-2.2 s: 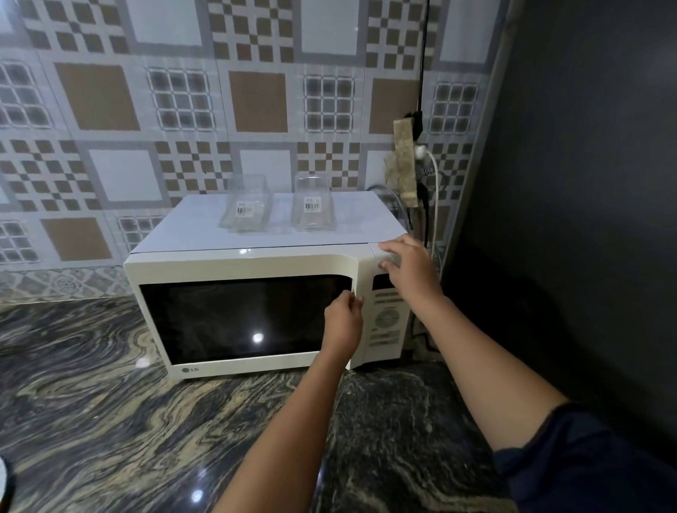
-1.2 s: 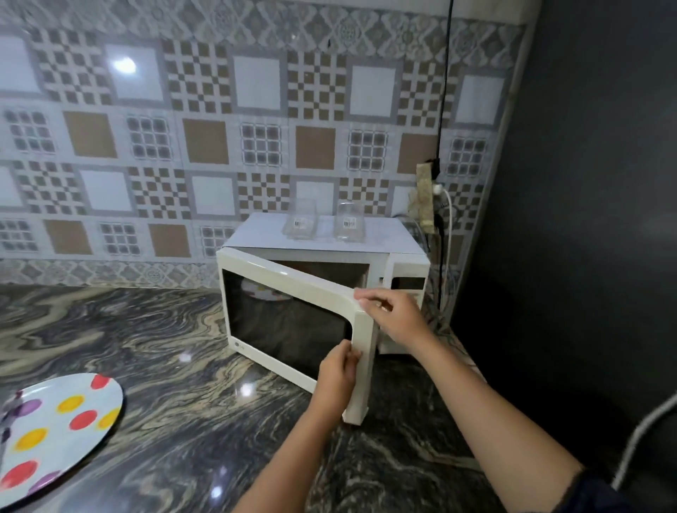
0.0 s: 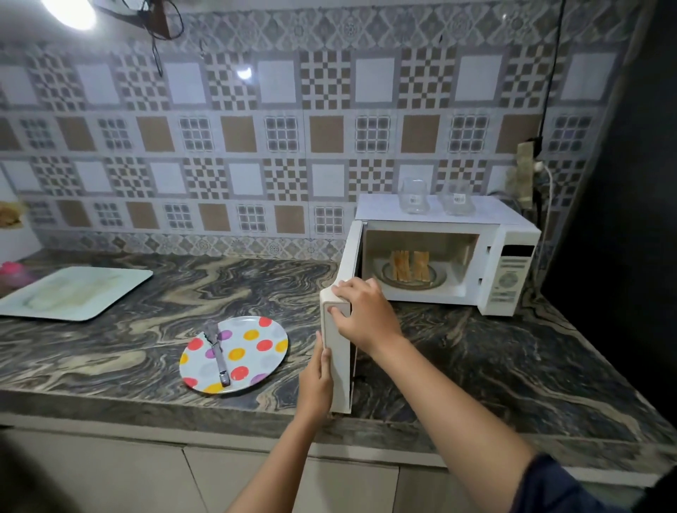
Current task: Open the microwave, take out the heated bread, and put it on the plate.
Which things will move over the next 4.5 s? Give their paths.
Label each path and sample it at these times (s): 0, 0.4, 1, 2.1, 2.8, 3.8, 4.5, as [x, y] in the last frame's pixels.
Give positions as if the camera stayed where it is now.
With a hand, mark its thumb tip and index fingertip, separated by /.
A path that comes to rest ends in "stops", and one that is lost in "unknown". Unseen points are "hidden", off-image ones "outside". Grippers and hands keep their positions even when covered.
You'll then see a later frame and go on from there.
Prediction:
polka-dot plate: [234, 354] [234, 354] [234, 354] [250, 372] [222, 397] [449, 502] [469, 365]
left hand: [329, 347]/[322, 328] [320, 347]/[335, 348] [200, 329]/[212, 343] [184, 354]/[185, 345] [133, 391]/[144, 374] [362, 474]/[374, 455] [419, 346]/[422, 336]
right hand: [332, 303]/[332, 289] [321, 295]/[324, 292] [237, 298]/[243, 305] [286, 345]/[285, 338] [269, 376]/[272, 359] outside/[569, 510] [547, 362]/[540, 351]

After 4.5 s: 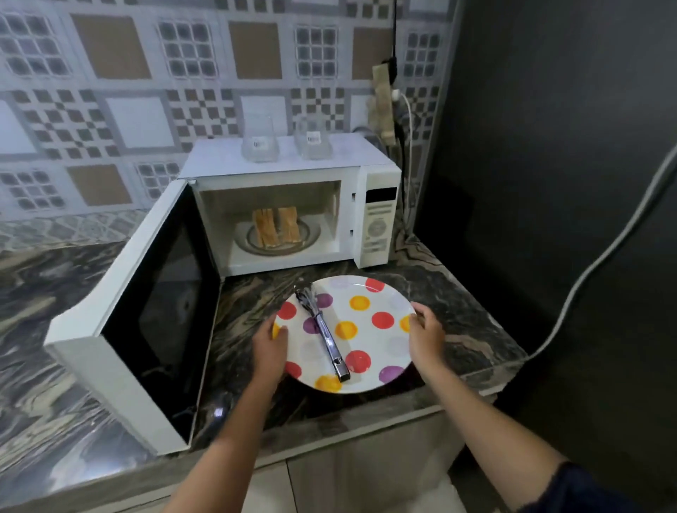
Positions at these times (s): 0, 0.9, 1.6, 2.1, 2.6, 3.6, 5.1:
polka-dot plate: [345, 333] [321, 321] [323, 317] [317, 319] stops
metal tongs: [323, 331] [323, 331] [300, 340] [271, 292] [296, 274] [289, 277] [275, 253]
left hand: [284, 332]/[287, 317] [271, 331]/[269, 317] [273, 333]/[266, 320] [271, 268]/[274, 275] [284, 247]/[285, 250] [263, 337]/[248, 323] [259, 329]/[245, 311]
right hand: [414, 316]/[409, 305] [369, 296]/[370, 299] [289, 309]/[293, 299] [295, 285]/[298, 285] [343, 282]/[355, 285] [284, 270]/[305, 256] [259, 243]/[270, 249]

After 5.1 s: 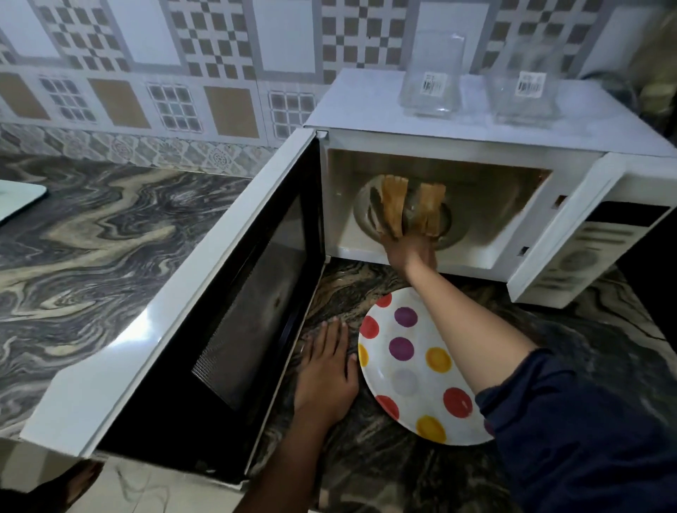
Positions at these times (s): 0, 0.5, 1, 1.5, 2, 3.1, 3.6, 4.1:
metal tongs: [394, 227] [464, 331] [494, 385] [516, 336] [411, 253] [434, 224] [453, 302] [458, 371]
bunch of toasted bread slices: [394, 203] [468, 315] [501, 381] [496, 386] stops
bunch of toasted bread slices: [429, 208] [429, 208] [429, 208] [429, 208] [429, 208] [434, 207] [450, 279] [455, 353]
left hand: [354, 355]/[343, 316] [352, 362]/[342, 326] [351, 372]/[341, 337] [352, 373]/[341, 341] [344, 370]/[337, 339] [353, 366]/[348, 329] [353, 370]/[345, 330] [350, 375]/[342, 342]
right hand: [384, 232]/[395, 240] [459, 354]/[489, 352] [477, 410]/[524, 419] [495, 366]/[551, 371] [410, 259]/[429, 267] [434, 239]/[443, 239] [448, 319]/[471, 317] [449, 397]/[475, 387]

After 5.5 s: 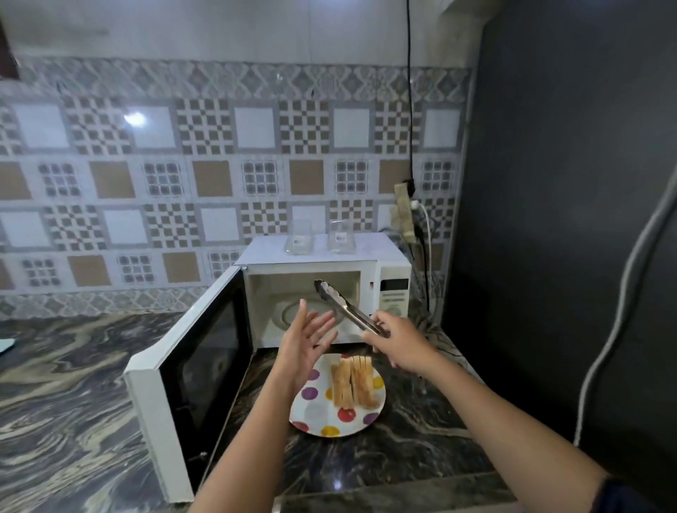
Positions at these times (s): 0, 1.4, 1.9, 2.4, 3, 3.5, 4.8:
metal tongs: [349, 309] [318, 327] [317, 328] [324, 340] [311, 387] [325, 413] [337, 411]
left hand: [306, 303]/[322, 312] [289, 318]/[292, 316] [285, 325]/[288, 323] [305, 333]/[309, 334] [275, 388]/[279, 388] [270, 421]/[260, 408] [270, 416]/[259, 406]
right hand: [359, 333]/[368, 335] [363, 341]/[368, 328] [367, 344]/[366, 336] [350, 356]/[351, 372] [313, 382]/[311, 394] [312, 387]/[309, 389] [311, 383]/[315, 356]

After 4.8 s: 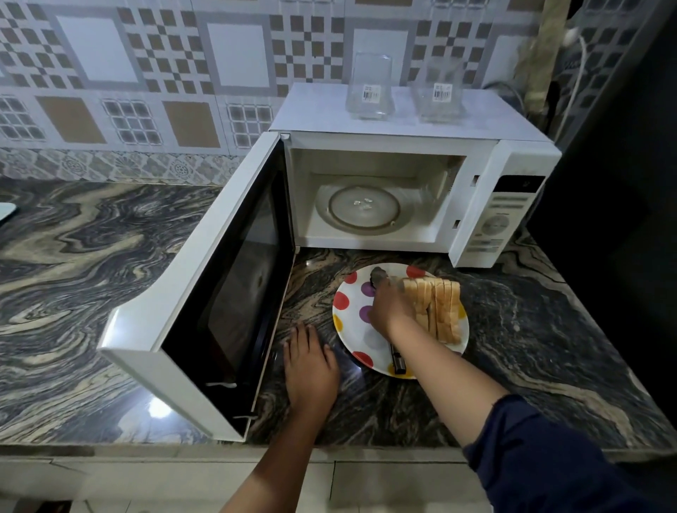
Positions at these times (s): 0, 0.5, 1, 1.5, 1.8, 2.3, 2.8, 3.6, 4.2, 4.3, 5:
polka-dot plate: [400, 320] [400, 320] [398, 323] [403, 325] [408, 332] [406, 368] outside outside [16, 461] [26, 428] [145, 345]
metal tongs: [387, 320] [371, 327] stops
left hand: [325, 343]/[309, 325] [332, 317]/[333, 310] [338, 319]/[337, 309] [350, 319]/[338, 304] [353, 329]/[345, 311] [338, 379]/[329, 353] outside outside outside outside [7, 351]/[16, 326]
right hand: [374, 306]/[379, 272] [446, 251]/[446, 255] [465, 312]/[456, 303] [466, 306]/[462, 289] [477, 314]/[470, 296] [494, 342]/[485, 320] outside/[472, 474] outside [83, 404]/[73, 378] [86, 377]/[85, 350] [169, 333]/[175, 325]

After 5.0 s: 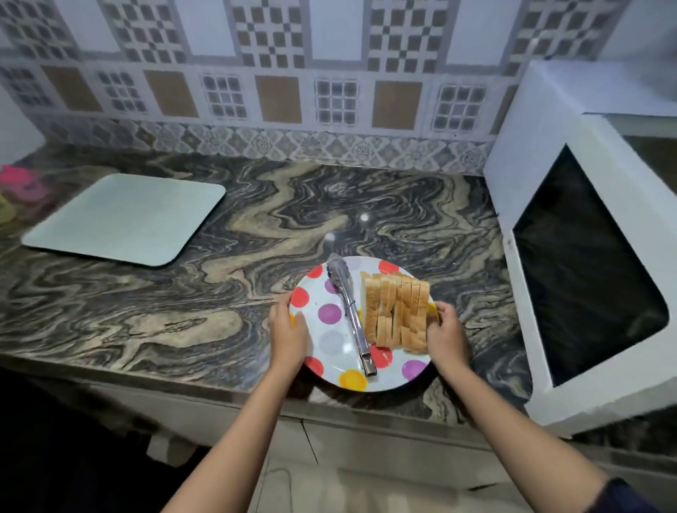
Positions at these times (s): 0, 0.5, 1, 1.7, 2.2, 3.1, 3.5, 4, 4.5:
white microwave door: [592, 270] [592, 270] [592, 270] [591, 284] [627, 270] [613, 211] [615, 205] [607, 205] [599, 203]
polka-dot plate: [362, 323] [365, 322] [360, 318] [361, 292] stops
left hand: [297, 318]/[293, 295] [301, 317]/[299, 292] [304, 341]/[299, 303] [622, 223]/[649, 197] outside outside outside outside outside
right hand: [432, 316]/[429, 308] [432, 322]/[425, 311] [431, 346]/[425, 314] outside outside outside outside outside outside

